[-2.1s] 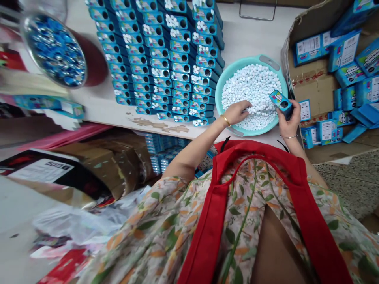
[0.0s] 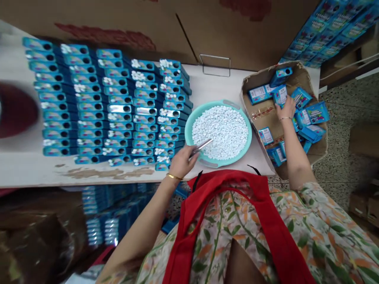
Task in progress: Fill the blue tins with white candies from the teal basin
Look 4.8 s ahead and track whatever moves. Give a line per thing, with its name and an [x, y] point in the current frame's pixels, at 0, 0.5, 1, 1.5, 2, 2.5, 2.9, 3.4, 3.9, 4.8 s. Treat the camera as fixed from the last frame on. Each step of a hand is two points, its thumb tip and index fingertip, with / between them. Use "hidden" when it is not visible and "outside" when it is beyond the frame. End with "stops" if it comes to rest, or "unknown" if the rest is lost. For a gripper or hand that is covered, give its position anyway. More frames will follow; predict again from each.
metal scoop: [203, 146] [210, 126] [212, 134] [215, 143] [214, 136] [214, 131] [214, 132] [215, 132] [216, 133] hidden
blue tin: [281, 76] [281, 76] [266, 101] [243, 138] [232, 139] [245, 132] [246, 131] [230, 139] [234, 136] [240, 130]
blue tin with white label: [280, 96] [259, 116] stops
left hand: [197, 153]/[198, 149] [204, 132]/[204, 128] [222, 139]/[227, 135] [213, 146]/[216, 138] [212, 143]/[223, 142] [207, 138]/[211, 138] [223, 143]/[227, 137] [214, 144]/[218, 140] [206, 138]/[210, 136] unknown
right hand: [276, 105]/[284, 98] [272, 91]/[282, 86] unknown

